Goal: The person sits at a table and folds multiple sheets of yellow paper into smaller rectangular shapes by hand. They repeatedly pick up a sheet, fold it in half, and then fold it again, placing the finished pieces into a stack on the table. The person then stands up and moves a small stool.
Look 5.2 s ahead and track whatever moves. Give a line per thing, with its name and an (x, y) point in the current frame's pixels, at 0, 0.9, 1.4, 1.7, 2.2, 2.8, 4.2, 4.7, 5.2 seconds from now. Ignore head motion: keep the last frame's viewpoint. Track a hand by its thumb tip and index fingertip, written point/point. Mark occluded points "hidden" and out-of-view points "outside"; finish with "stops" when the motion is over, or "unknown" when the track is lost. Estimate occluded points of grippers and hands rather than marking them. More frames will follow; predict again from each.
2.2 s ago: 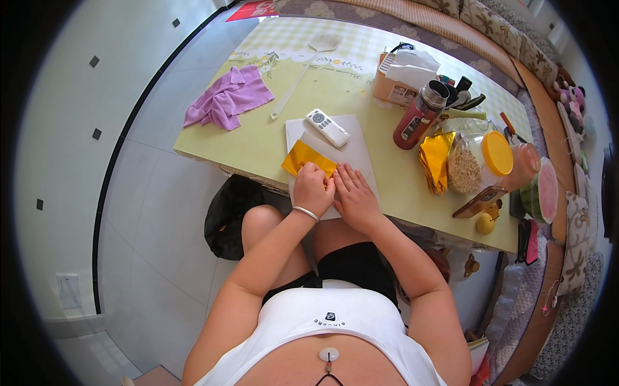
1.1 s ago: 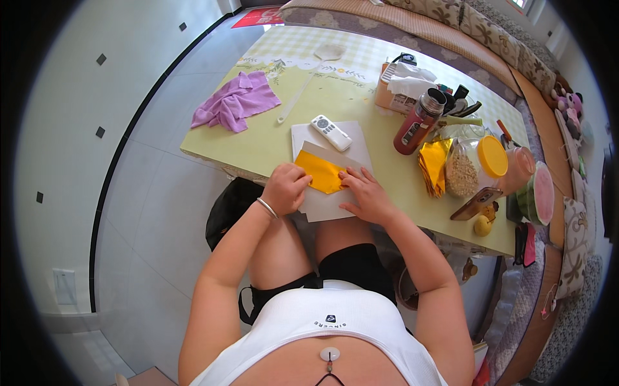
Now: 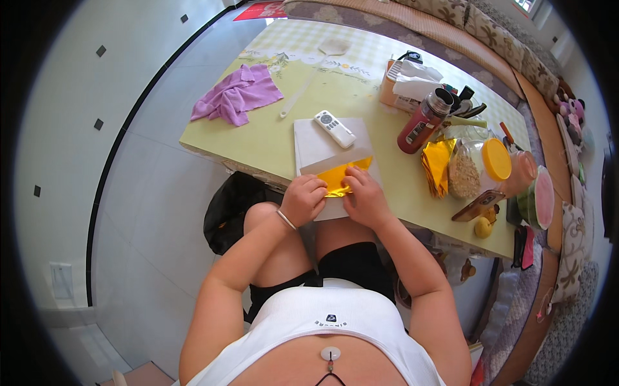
gold foil paper sheet: (339, 178) (340, 176) (337, 175) (337, 176) (336, 175) (342, 179) (338, 186) (399, 170) (440, 157)
left hand: (323, 197)/(326, 192) (316, 179)/(311, 179) (308, 179)/(304, 176) (312, 186)/(312, 184) (315, 178)/(311, 157) (324, 189)/(324, 175) (304, 192)/(305, 184) (377, 194)/(375, 193) (435, 172)/(434, 177)
right hand: (346, 191)/(348, 184) (337, 188)/(338, 179) (336, 187)/(334, 172) (338, 186)/(334, 171) (340, 185)/(340, 164) (356, 179)/(351, 160) (369, 190)/(367, 190) (438, 201)/(429, 201) (437, 204)/(427, 209)

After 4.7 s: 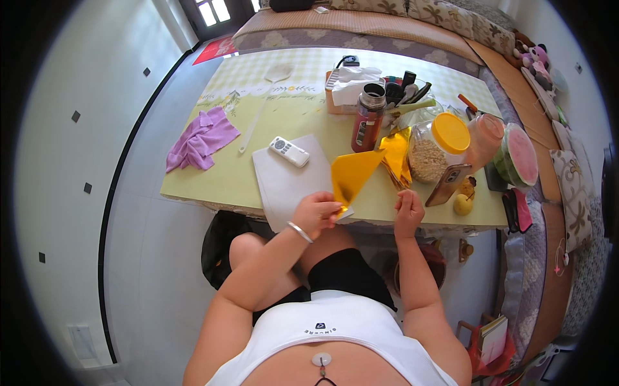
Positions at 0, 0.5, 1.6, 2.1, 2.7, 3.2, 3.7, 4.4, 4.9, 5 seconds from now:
gold foil paper sheet: (352, 174) (396, 149) (393, 154) stops
left hand: (339, 202)/(337, 202) (397, 164)/(397, 170) (300, 224)/(295, 221) (294, 210)/(291, 214) (276, 197)/(269, 202) (275, 197)/(269, 202) (289, 200)/(293, 186) (272, 196)/(262, 175) (267, 199)/(266, 198) (267, 200)/(267, 200)
right hand: (405, 192)/(397, 195) (405, 195)/(398, 202) (337, 209)/(336, 199) (339, 204)/(337, 189) (330, 176)/(338, 179) (327, 176)/(339, 179) (324, 174)/(330, 160) (333, 183)/(340, 165) (323, 172)/(326, 166) (323, 173)/(324, 168)

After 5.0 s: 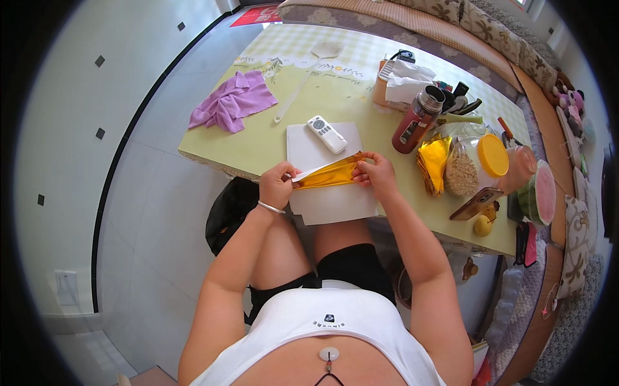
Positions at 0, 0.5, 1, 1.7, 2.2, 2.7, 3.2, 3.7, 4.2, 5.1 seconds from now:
left hand: (295, 176)/(295, 176) (295, 165)/(296, 164) (292, 164)/(292, 165) (295, 180)/(288, 182) (310, 188)/(325, 177) (300, 194)/(298, 176) (329, 179)/(325, 178) (331, 184)/(326, 182) (331, 181)/(326, 181) (311, 196)/(315, 181)
right hand: (358, 161)/(359, 156) (361, 155)/(361, 157) (354, 158)/(354, 161) (357, 175)/(361, 180) (333, 195)/(332, 173) (358, 186)/(354, 174) (352, 181)/(354, 178) (353, 182)/(348, 172) (346, 182)/(344, 174) (355, 202)/(356, 179)

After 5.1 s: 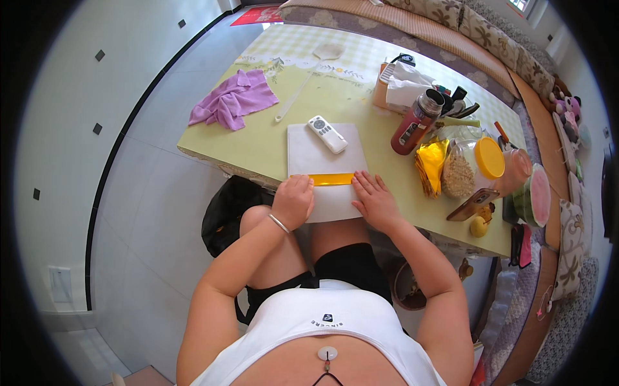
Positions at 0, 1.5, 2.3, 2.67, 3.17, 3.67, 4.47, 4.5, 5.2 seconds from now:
gold foil paper sheet with white back: (331, 179) (315, 190) (324, 177) (328, 178) (327, 168) (324, 167) (327, 169) (326, 169) (315, 168)
left hand: (310, 195)/(314, 181) (288, 175)/(295, 171) (309, 208)/(311, 204) (306, 185)/(302, 182) (321, 183)/(316, 159) (335, 205)/(328, 168) (309, 199)/(306, 167) (305, 196)/(302, 167) (327, 191)/(324, 188)
right hand: (353, 202)/(354, 179) (353, 186)/(354, 150) (349, 201)/(352, 200) (348, 175)/(354, 174) (342, 159)/(349, 159) (348, 157)/(353, 157) (345, 194)/(355, 163) (347, 194)/(356, 163) (341, 182)/(344, 180)

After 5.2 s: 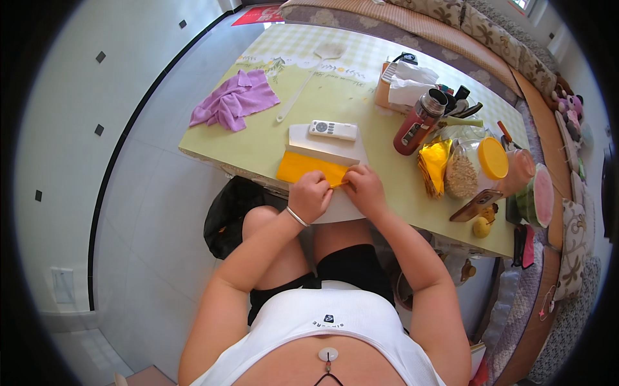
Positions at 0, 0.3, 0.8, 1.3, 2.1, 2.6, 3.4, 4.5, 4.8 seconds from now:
gold foil paper sheet with white back: (317, 169) (317, 166) (314, 167) (314, 169) (331, 176) (331, 174) (331, 177) (336, 182) (330, 184)
left hand: (330, 192)/(326, 190) (325, 180)/(319, 184) (325, 178)/(320, 182) (294, 184)/(296, 178) (309, 193)/(303, 195) (308, 194)/(302, 196) (313, 201)/(306, 190) (322, 179)/(317, 167) (305, 179)/(304, 174)
right hand: (343, 183)/(347, 181) (341, 170)/(346, 162) (326, 204)/(330, 170) (330, 215)/(315, 187) (335, 193)/(342, 193) (336, 191)/(326, 178) (339, 187)/(333, 167) (352, 169)/(354, 166) (353, 171)/(353, 167)

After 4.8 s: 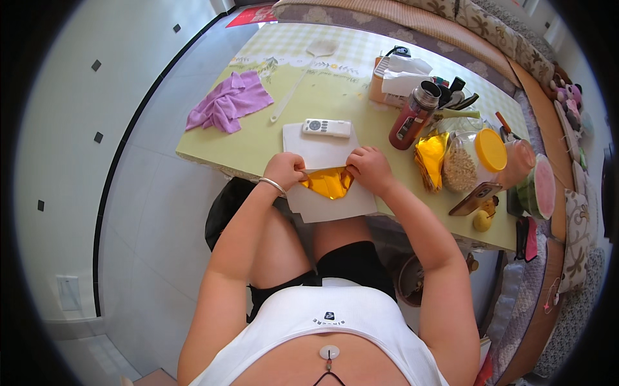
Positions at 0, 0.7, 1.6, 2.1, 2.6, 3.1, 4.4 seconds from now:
gold foil paper sheet with white back: (327, 181) (331, 182) (325, 174) (323, 186) (342, 197) (411, 164) hidden
left hand: (302, 178)/(300, 173) (310, 194)/(310, 177) (295, 183)/(294, 181) (292, 194)/(292, 191) (311, 211)/(309, 209) (400, 183)/(397, 184) (210, 237)/(213, 240)
right hand: (350, 168)/(349, 164) (352, 189)/(349, 164) (354, 179)/(354, 177) (354, 190)/(353, 191) (374, 194)/(372, 198) (433, 199)/(425, 209) (433, 198)/(428, 205)

